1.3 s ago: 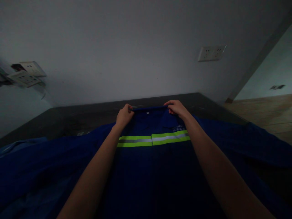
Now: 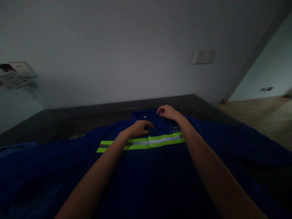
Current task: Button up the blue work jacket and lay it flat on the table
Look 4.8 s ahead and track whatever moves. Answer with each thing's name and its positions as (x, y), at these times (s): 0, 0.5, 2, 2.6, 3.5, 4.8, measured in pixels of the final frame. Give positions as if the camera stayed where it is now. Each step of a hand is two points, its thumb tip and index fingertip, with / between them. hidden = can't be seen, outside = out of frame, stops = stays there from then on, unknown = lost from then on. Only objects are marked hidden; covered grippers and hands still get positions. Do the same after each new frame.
blue work jacket with reflective stripe: (150, 168) (150, 169) (149, 168) (149, 168) (157, 166) (154, 165)
left hand: (148, 131)/(153, 128) (140, 130)/(144, 133) (139, 124)/(135, 114) (139, 122)/(131, 114) (127, 121)/(126, 120) (138, 122)/(137, 116)
right hand: (162, 116)/(157, 115) (160, 124)/(154, 125) (156, 117)/(158, 112) (154, 116)/(159, 108) (136, 113)/(136, 109) (143, 107)/(141, 107)

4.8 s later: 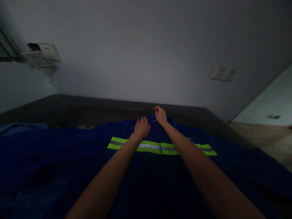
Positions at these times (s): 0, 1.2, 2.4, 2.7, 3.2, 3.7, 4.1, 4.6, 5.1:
blue work jacket with reflective stripe: (160, 174) (159, 175) (153, 174) (152, 173) (153, 174) stops
left hand: (149, 124)/(148, 118) (151, 126)/(150, 120) (165, 122)/(167, 119) (165, 121)/(166, 117) (166, 119)/(166, 116) (167, 116)/(170, 113) (152, 124)/(148, 117) (150, 123)/(145, 116) (146, 120)/(142, 114)
right hand: (157, 111)/(153, 110) (166, 113)/(162, 112) (168, 130)/(168, 124) (166, 132)/(167, 125) (167, 130)/(168, 124) (164, 131)/(167, 125) (164, 131)/(167, 125) (162, 125)/(167, 120) (160, 120)/(159, 117)

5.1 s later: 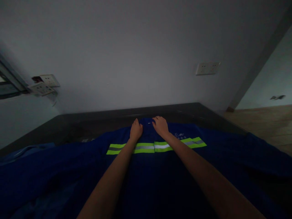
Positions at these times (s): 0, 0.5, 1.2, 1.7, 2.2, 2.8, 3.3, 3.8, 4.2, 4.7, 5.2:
blue work jacket with reflective stripe: (155, 173) (160, 173) (161, 171) (160, 171) (160, 172) (160, 172) (160, 171) (160, 171) (160, 171) (157, 173) (157, 173)
left hand: (140, 124)/(137, 119) (138, 125)/(137, 118) (141, 125)/(140, 120) (143, 127)/(142, 121) (145, 127)/(143, 121) (141, 126)/(138, 121) (142, 127)/(139, 121) (140, 126)/(139, 121) (138, 122)/(138, 118) (143, 121)/(140, 117) (138, 119)/(138, 118)
right hand: (153, 122)/(152, 119) (141, 121)/(141, 119) (143, 118)/(142, 117) (147, 118)/(144, 116) (145, 118)/(143, 117) (141, 118)/(142, 118) (144, 119)/(141, 118) (141, 119)/(142, 117) (161, 110)/(160, 111) (161, 119)/(161, 116) (164, 118)/(163, 117)

